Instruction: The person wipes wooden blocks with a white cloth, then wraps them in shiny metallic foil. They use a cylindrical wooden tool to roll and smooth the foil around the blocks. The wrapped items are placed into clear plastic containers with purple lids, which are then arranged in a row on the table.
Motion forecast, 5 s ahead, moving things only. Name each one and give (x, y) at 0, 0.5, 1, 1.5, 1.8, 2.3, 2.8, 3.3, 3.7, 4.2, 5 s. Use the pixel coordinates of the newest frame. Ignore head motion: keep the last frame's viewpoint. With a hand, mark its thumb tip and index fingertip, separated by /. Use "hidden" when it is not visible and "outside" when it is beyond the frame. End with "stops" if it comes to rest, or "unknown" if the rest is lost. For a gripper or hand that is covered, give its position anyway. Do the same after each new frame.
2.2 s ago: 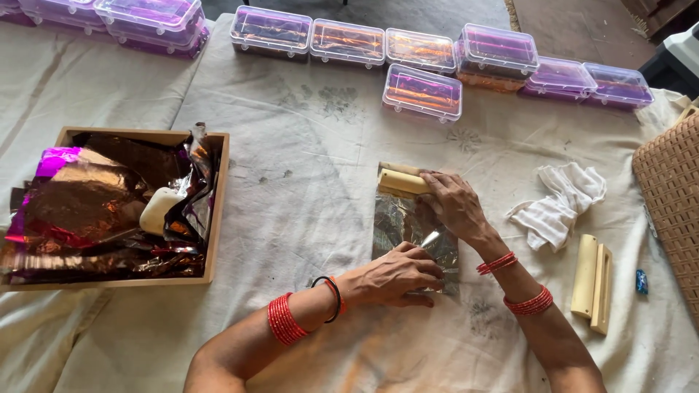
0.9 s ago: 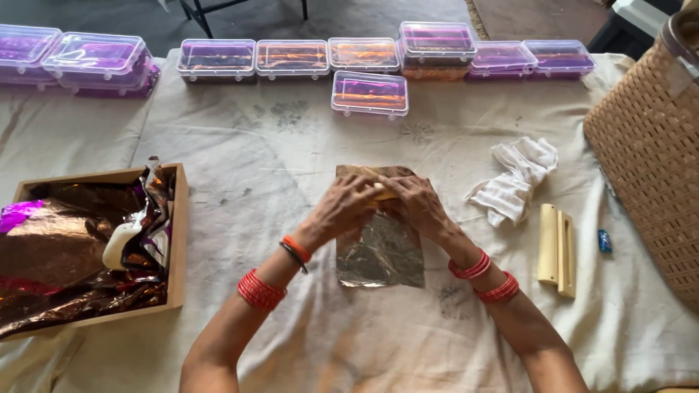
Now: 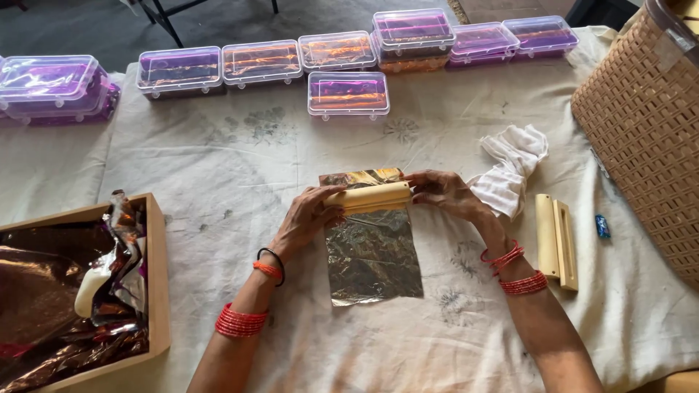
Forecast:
pale wooden block: (370, 198) (368, 198) (364, 198) (358, 197) (356, 198) (359, 201) (358, 201) (358, 201) (359, 203) (368, 202) (356, 195)
orange and silver foil sheet: (372, 247) (372, 247) (372, 247) (372, 247) (372, 247) (372, 247) (372, 247) (372, 246) (375, 247) (369, 234) (363, 223)
left hand: (341, 211)/(343, 189) (339, 210)/(342, 190) (335, 216)/(338, 188) (340, 214)/(342, 188) (338, 213)/(341, 188) (335, 210)/(337, 189) (337, 199)/(325, 171) (323, 188)/(330, 184) (333, 210)/(331, 199) (331, 211)/(327, 202) (327, 192)/(330, 185)
right hand: (415, 200)/(404, 178) (410, 201)/(403, 181) (407, 207)/(402, 183) (381, 216)/(377, 189) (386, 208)/(377, 190) (387, 211)/(379, 190) (386, 212)/(380, 190) (385, 213)/(380, 192) (387, 210)/(381, 191) (393, 208)/(399, 163) (400, 211)/(387, 193)

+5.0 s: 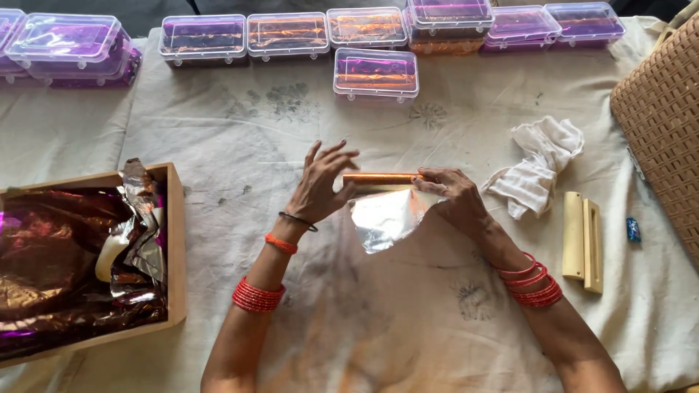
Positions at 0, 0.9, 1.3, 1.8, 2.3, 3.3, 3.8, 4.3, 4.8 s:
pale wooden block: (382, 181) (399, 187) (399, 184) (401, 188) (397, 192) (386, 194) (393, 204) (387, 205) (390, 215)
orange and silver foil sheet: (386, 210) (378, 224) (384, 229) (389, 228) (385, 230) (382, 225) (388, 232) (382, 228) (391, 236)
left hand: (353, 176)/(358, 169) (389, 192)/(378, 183) (386, 192)/(377, 181) (386, 185)/(380, 181) (382, 201)/(379, 186) (361, 209)/(367, 186) (373, 207)/(374, 191) (376, 219)/(374, 191) (372, 223)/(373, 206)
right hand: (425, 201)/(413, 181) (392, 265)/(374, 234) (400, 286)/(388, 273) (397, 280)/(395, 276) (395, 238)/(385, 216) (401, 205)/(391, 182) (403, 213)/(393, 185) (407, 214)/(397, 194) (404, 225)/(401, 196)

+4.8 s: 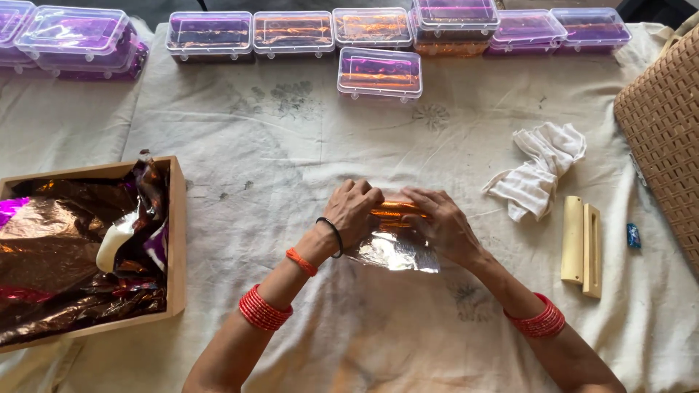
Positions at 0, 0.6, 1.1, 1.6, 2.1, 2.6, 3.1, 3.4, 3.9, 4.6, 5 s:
pale wooden block: (393, 211) (389, 214) (396, 227) (390, 243) (397, 258) (388, 268) (388, 271) (386, 274) (374, 265) (387, 267) (382, 267)
orange and silver foil sheet: (393, 231) (388, 233) (396, 240) (386, 254) (398, 264) (388, 268) (388, 271) (386, 274) (374, 265) (387, 267) (382, 267)
left hand: (375, 218)/(377, 201) (379, 217)/(379, 197) (379, 233)/(379, 218) (370, 257)/(375, 231) (378, 257)/(378, 248) (377, 278)/(373, 249) (371, 287)/(365, 257) (364, 292)/(365, 264) (355, 278)/(354, 252) (356, 273)/(352, 252) (353, 273)/(351, 251)
right hand: (407, 220)/(404, 191) (407, 228)/(403, 206) (414, 234)/(407, 214) (408, 257)/(410, 241) (416, 264)/(408, 243) (409, 284)/(409, 266) (414, 288)/(408, 269) (419, 288)/(415, 272) (416, 279)/(414, 270) (405, 123)/(408, 103) (395, 110)/(397, 98)

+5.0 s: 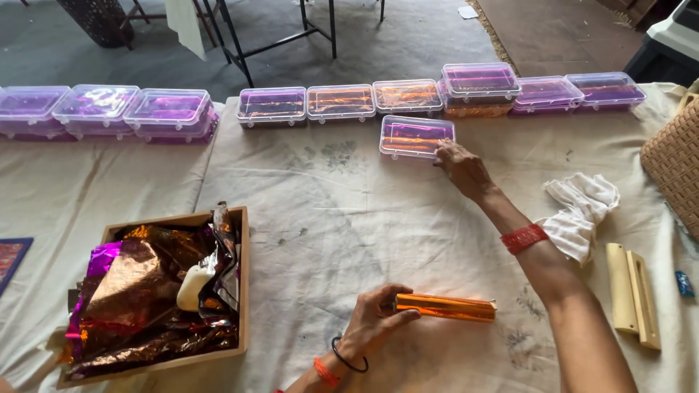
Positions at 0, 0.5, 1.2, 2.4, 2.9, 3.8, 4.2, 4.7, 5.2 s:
pale wooden block: (444, 307) (446, 311) (454, 318) (452, 314) (457, 283) (459, 260) (466, 260) (471, 267) (469, 268)
orange and silver foil sheet: (444, 307) (446, 311) (455, 318) (452, 313) (457, 283) (459, 260) (466, 260) (471, 267) (469, 268)
clear plastic container with purple-tinted lid: (416, 138) (450, 245) (463, 255) (453, 245) (473, 244) (476, 242) (477, 241) (475, 244) (472, 245)
left hand: (417, 312)/(411, 291) (418, 318)/(415, 296) (422, 321)/(420, 300) (419, 316)/(419, 294) (428, 283)/(428, 277) (429, 249)/(430, 256) (443, 257)/(428, 249) (442, 270)/(445, 262) (438, 274)/(440, 271)
right hand: (437, 162)/(439, 151) (488, 276)/(488, 267) (494, 218)/(509, 213) (435, 257)/(438, 222) (492, 299)/(473, 269) (492, 266)/(482, 252) (499, 269)/(486, 249) (497, 270)/(483, 255) (507, 281)/(485, 267)

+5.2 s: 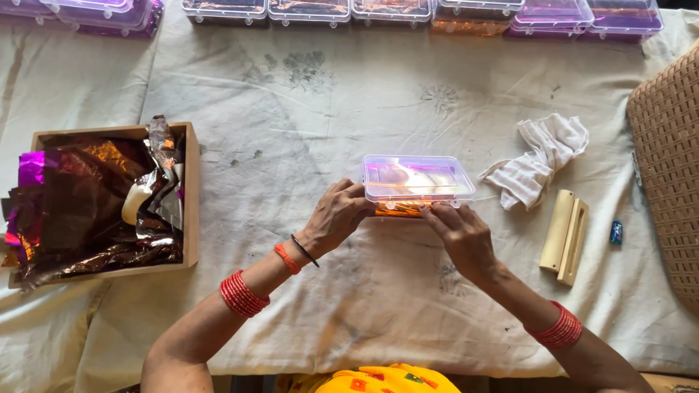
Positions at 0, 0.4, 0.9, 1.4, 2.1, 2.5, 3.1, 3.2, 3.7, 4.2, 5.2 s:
clear plastic container with purple-tinted lid: (415, 186) (415, 187) (414, 185) (411, 185) (407, 186) (408, 169) (445, 97) (457, 92) (489, 96) (516, 50) outside
left hand: (373, 212)/(375, 209) (365, 224)/(375, 207) (321, 229)/(323, 209) (334, 227)/(321, 188) (390, 223)/(395, 185) (375, 154)/(369, 124) (354, 132)/(363, 128) (355, 131)/(364, 128) (362, 134)/(373, 135) stops
right hand: (442, 224)/(424, 209) (430, 227)/(428, 210) (438, 232)/(453, 231) (437, 221)/(442, 202) (429, 225)/(432, 208) (440, 194)/(441, 181) (473, 125)/(478, 108) (484, 118)/(490, 103) (479, 138)/(472, 121) (516, 86)/(538, 81) (552, 11)/outside

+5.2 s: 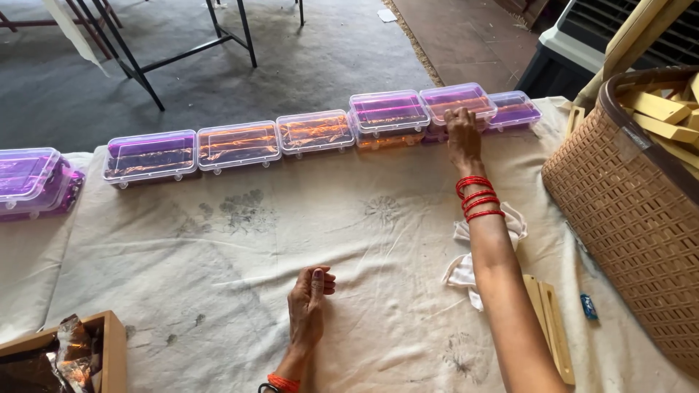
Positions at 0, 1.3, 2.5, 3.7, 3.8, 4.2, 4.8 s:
pale slotted wooden block: (556, 330) (556, 330) (556, 330) (556, 330) (556, 330) (371, 284) (393, 294)
left hand: (319, 272)/(330, 270) (339, 277)/(337, 275) (348, 274)/(343, 277) (314, 272)/(320, 262) (320, 274)/(325, 263) (401, 320)/(391, 299) (394, 328)/(405, 295)
right hand: (456, 121)/(449, 111) outside (545, 253)/(540, 217) (383, 260)/(387, 231) (416, 258)/(431, 221) (460, 248)/(465, 222) (460, 251)/(456, 232)

